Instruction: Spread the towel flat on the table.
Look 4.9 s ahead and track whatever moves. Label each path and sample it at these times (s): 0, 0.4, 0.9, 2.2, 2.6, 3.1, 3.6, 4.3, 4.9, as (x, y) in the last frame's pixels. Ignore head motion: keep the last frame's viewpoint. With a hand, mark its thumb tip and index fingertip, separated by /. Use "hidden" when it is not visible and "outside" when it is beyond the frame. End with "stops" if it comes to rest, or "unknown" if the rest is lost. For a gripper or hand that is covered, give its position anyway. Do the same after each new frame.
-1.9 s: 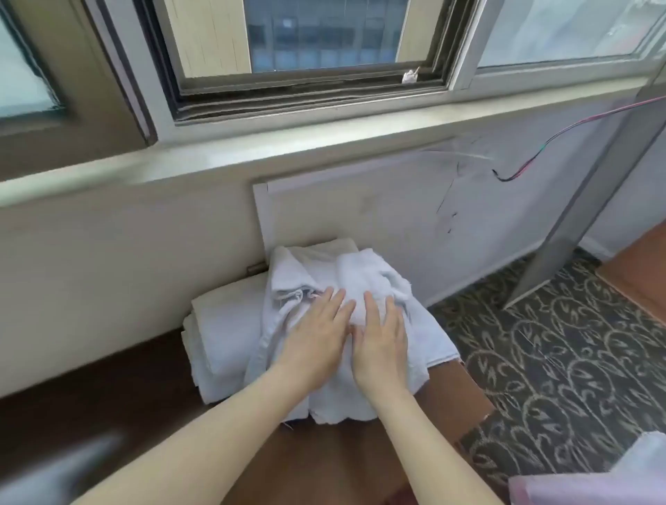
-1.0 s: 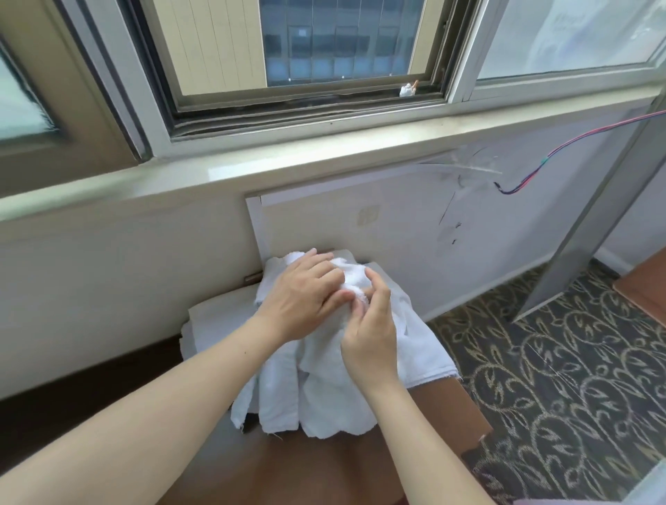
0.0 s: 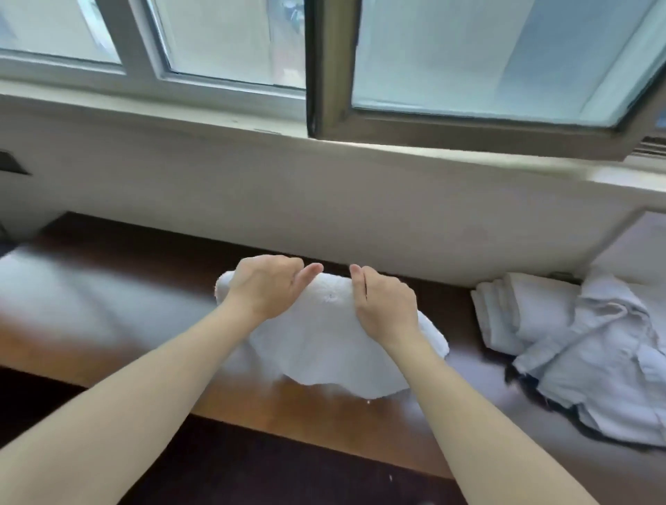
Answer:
white hand towel: (331, 333) (236, 316) (232, 315) (229, 319) (210, 307) (195, 293) (185, 264) (188, 239) (221, 280)
left hand: (315, 267)/(284, 283) (221, 256)/(200, 281) (200, 285)/(202, 285) (207, 299)/(210, 302) (184, 251)/(185, 257) (143, 218)/(143, 225) (79, 200)/(77, 226) (99, 166)/(113, 185) (232, 300)/(243, 299)
right hand: (358, 267)/(365, 292) (256, 259)/(268, 279) (244, 295)/(260, 287) (229, 300)/(235, 298) (264, 301)/(259, 285) (296, 293)/(297, 272) (319, 305)/(321, 290) (308, 242)/(308, 238) (253, 355)/(263, 337)

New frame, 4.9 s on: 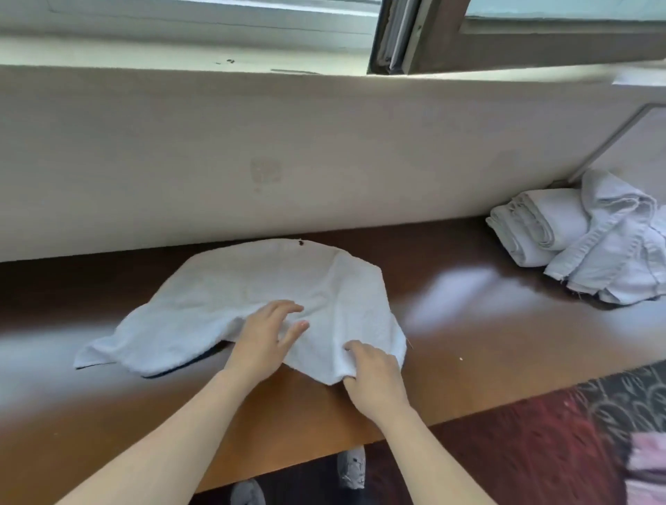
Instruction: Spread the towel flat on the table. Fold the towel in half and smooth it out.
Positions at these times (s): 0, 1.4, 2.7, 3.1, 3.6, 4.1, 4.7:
white hand towel: (265, 297) (331, 314) (389, 311) (347, 324) stops
left hand: (306, 318)/(302, 310) (415, 282)/(408, 272) (464, 278)/(466, 257) (464, 288)/(466, 265) (433, 305)/(436, 276) (367, 294)/(359, 267) (242, 314)/(232, 298)
right hand: (351, 368)/(345, 343) (446, 327)/(475, 352) (485, 315)/(504, 314) (468, 318)/(476, 300) (433, 322)/(451, 298) (375, 330)/(390, 306) (289, 314)/(297, 285)

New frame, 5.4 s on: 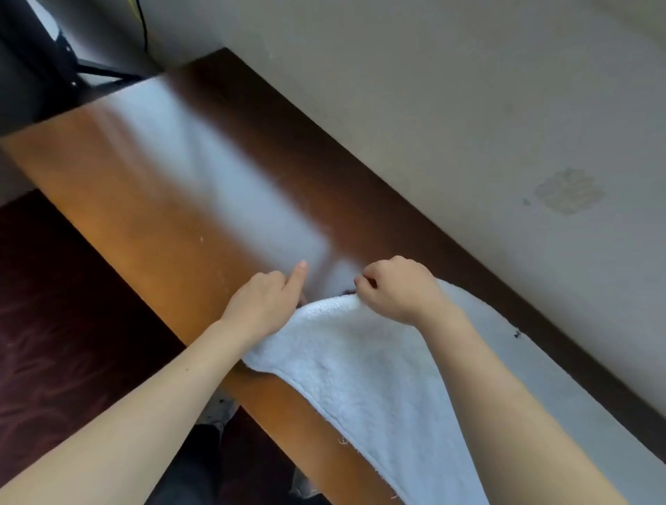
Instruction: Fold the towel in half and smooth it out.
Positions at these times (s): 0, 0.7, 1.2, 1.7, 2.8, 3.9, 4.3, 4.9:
white hand towel: (427, 401) (460, 438) (433, 404) (387, 345) (420, 364) stops
left hand: (304, 260)/(298, 308) (333, 383)/(308, 368) (324, 311)/(317, 303) (271, 268)/(245, 296) (319, 307)/(309, 266) (455, 379)/(457, 341) (515, 425)/(531, 382) outside
right hand: (364, 278)/(388, 293) (376, 361)/(380, 350) (369, 310)/(394, 302) (358, 212)/(389, 214) (327, 237)/(348, 206) (468, 363)/(501, 345) (547, 440)/(586, 435) outside

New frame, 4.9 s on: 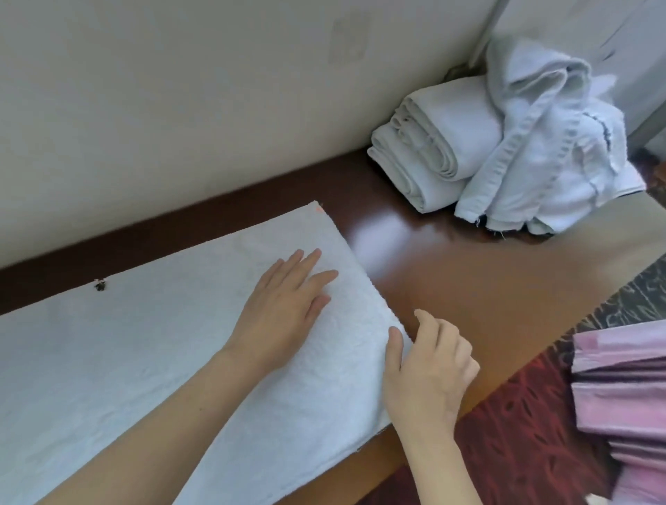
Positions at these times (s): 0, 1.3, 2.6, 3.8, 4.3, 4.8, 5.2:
white hand towel: (177, 375) (261, 350) outside outside outside outside outside
left hand: (324, 287)/(333, 265) (317, 202)/(311, 201) outside outside outside outside outside
right hand: (398, 330)/(418, 318) (392, 336)/(403, 345) outside unknown

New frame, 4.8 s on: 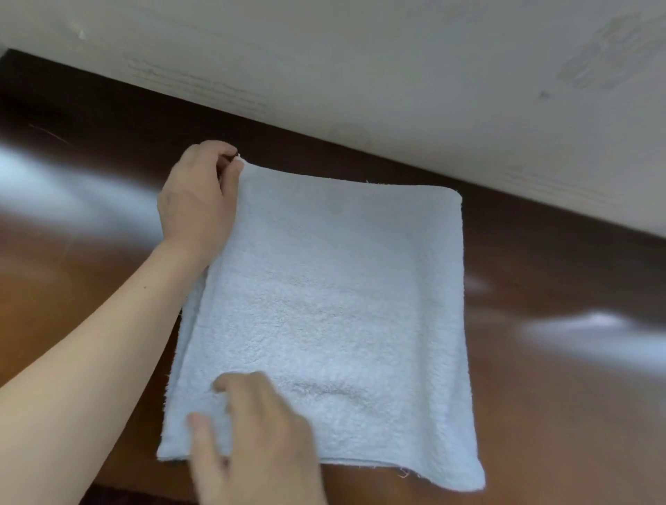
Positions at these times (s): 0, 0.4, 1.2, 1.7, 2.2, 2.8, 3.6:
left hand: (232, 159)/(231, 151) (386, 256)/(379, 244) (301, 254)/(288, 209) (211, 209)/(220, 190) (221, 225)/(207, 204) (220, 192)/(226, 171) (472, 208)/(435, 186)
right hand: (187, 415)/(201, 387) (449, 354)/(451, 335) (467, 372)/(467, 352) (456, 308)/(468, 318) (456, 328)/(462, 330) (455, 299)/(462, 316) (457, 489)/(468, 424)

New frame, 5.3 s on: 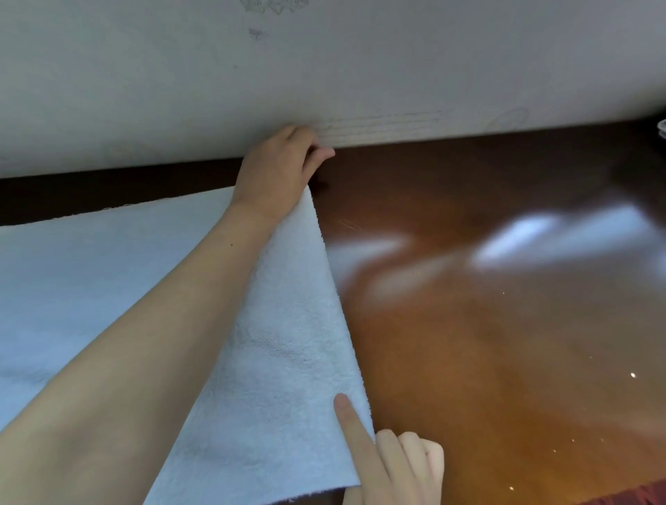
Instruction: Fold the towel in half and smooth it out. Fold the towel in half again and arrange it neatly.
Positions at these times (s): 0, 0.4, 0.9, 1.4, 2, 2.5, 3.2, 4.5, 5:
white hand towel: (177, 349) (165, 342) (161, 338) (162, 334) (161, 338) (179, 344) (179, 344) (179, 344) (156, 315)
left hand: (327, 143)/(306, 153) (330, 242)/(300, 190) (340, 254)/(310, 199) (343, 236)/(310, 179) (349, 228)/(321, 174) (364, 254)/(328, 207) (185, 345)/(136, 301) outside/(126, 464) (97, 457)/(117, 417)
right hand: (360, 451)/(336, 388) (350, 485)/(340, 404) (348, 440)/(349, 389) (358, 447)/(348, 389) (365, 458)/(368, 387) (354, 464)/(358, 411) (281, 263)/(276, 217) (271, 504)/(274, 423) (274, 417)/(298, 406)

